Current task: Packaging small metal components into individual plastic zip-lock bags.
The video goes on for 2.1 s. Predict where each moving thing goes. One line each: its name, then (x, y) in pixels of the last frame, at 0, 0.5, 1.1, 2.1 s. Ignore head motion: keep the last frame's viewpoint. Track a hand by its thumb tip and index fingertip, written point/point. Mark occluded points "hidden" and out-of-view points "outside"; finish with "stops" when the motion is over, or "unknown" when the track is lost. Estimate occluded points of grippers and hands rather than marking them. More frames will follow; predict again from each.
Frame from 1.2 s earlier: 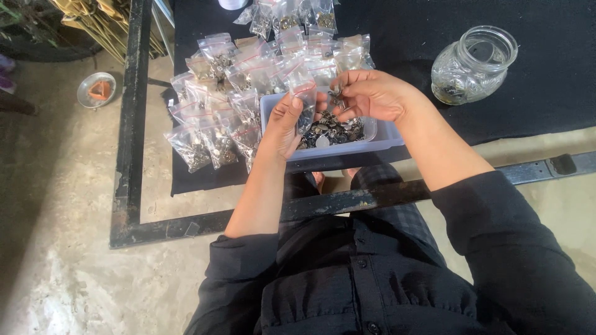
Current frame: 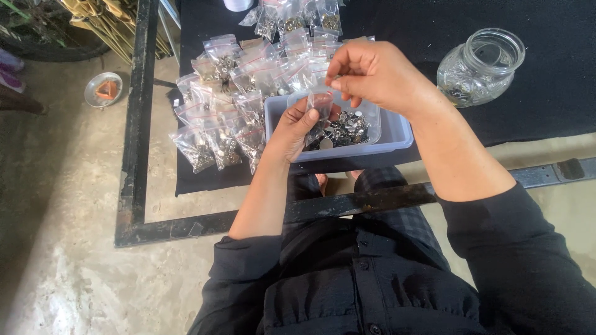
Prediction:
small clear zip-lock bag: (317, 114) (304, 107) (308, 106) (317, 115)
left hand: (316, 113)/(329, 100) (298, 98)/(311, 84) (305, 102)/(316, 91) (312, 114)/(328, 101)
right hand: (334, 84)/(331, 80) (349, 116)/(341, 121) (338, 106)/(334, 102) (320, 99)/(323, 102)

